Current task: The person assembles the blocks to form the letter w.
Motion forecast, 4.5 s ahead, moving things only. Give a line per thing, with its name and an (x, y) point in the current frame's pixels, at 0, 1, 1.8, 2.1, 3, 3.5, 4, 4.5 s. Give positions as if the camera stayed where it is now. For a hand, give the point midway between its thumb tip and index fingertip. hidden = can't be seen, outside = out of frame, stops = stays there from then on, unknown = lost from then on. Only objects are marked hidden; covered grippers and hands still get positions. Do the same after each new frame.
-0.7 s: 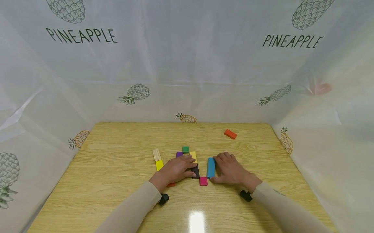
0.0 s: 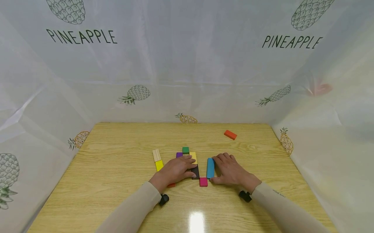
orange-red rectangular block: (230, 135) (230, 135) (230, 135) (229, 133) (228, 139) (224, 145) stops
right hand: (213, 171) (214, 163) (227, 146) (230, 142) (231, 145) (227, 150) (228, 146) (228, 149)

